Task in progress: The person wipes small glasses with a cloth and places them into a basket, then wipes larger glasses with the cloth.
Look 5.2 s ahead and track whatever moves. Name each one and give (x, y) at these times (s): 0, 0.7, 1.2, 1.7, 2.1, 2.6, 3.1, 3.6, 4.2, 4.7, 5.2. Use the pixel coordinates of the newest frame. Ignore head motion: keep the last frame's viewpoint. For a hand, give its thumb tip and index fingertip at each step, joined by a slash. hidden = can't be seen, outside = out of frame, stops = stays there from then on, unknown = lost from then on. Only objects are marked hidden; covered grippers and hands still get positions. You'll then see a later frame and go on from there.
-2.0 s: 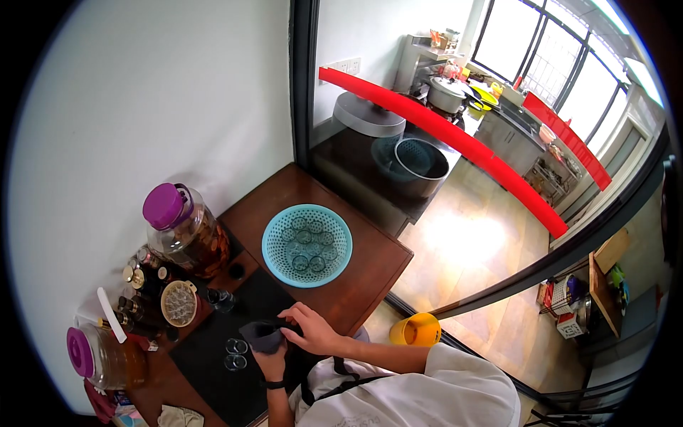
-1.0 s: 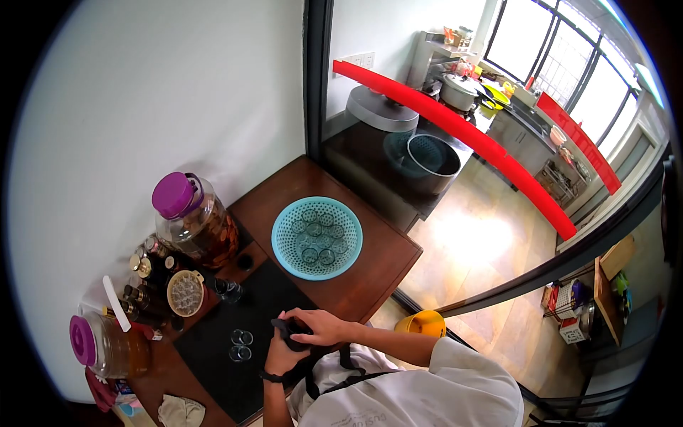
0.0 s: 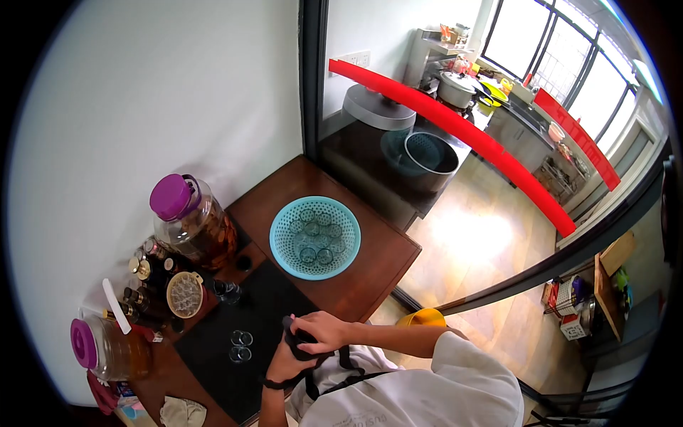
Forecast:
dark gray cloth: (299, 341) (296, 329) (297, 330) (299, 346) (287, 350) (276, 350) (275, 340) (271, 346) (259, 344) stops
clear drinking glass: hidden hidden hidden hidden (299, 336) (303, 339) (298, 339) (290, 336) (283, 343) (283, 341) (289, 339)
left hand: (316, 358)/(288, 315) (313, 351)/(275, 312) (315, 344)/(276, 308) (308, 354)/(287, 319) (292, 358)/(272, 331) (271, 348)/(265, 325) (282, 344)/(255, 319) (245, 342)/(263, 318) (284, 353)/(259, 327) (287, 349)/(260, 325) (288, 349)/(262, 325)
right hand: (301, 345)/(297, 328) (292, 333)/(297, 319) (291, 334)/(297, 323) (298, 332)/(297, 330) (293, 320)/(289, 331) (304, 333)/(296, 325) (295, 350)/(291, 330) (294, 349)/(286, 323) (289, 353)/(288, 339) (292, 353)/(290, 331) (294, 351)/(290, 332)

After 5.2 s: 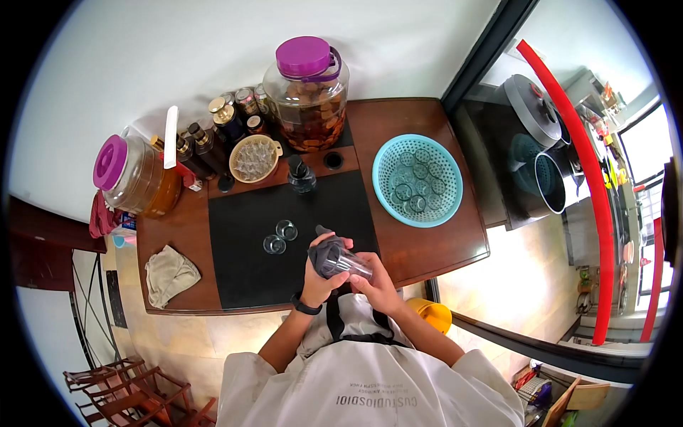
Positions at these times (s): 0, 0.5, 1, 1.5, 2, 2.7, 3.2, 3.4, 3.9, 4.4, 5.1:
dark gray cloth: (326, 253) (314, 247) (331, 249) (353, 257) (369, 265) (371, 278) (369, 279) (360, 271) (358, 275) (354, 273) (329, 262)
clear drinking glass: (350, 264) (360, 259) (367, 258) (378, 262) (387, 264) (374, 278) (374, 280) (367, 273) (364, 277) (363, 276) (338, 268)
left hand: (349, 275)/(333, 234) (294, 235)/(308, 228) (330, 246)/(329, 235) (363, 252)/(368, 237) (386, 290)/(385, 230) (380, 291)/(392, 258) (375, 298)/(382, 262) (374, 280)/(372, 246) (368, 271)/(363, 249) (360, 265)/(357, 251) (301, 243)/(325, 239)
right hand: (349, 279)/(354, 257) (359, 273)/(371, 253) (365, 272)/(378, 253) (373, 277)/(390, 254) (384, 275)/(397, 250) (390, 263)/(382, 262) (384, 265)/(372, 272) (380, 268)/(373, 265) (376, 269)/(370, 265) (373, 268)/(370, 269) (348, 278)/(345, 266)

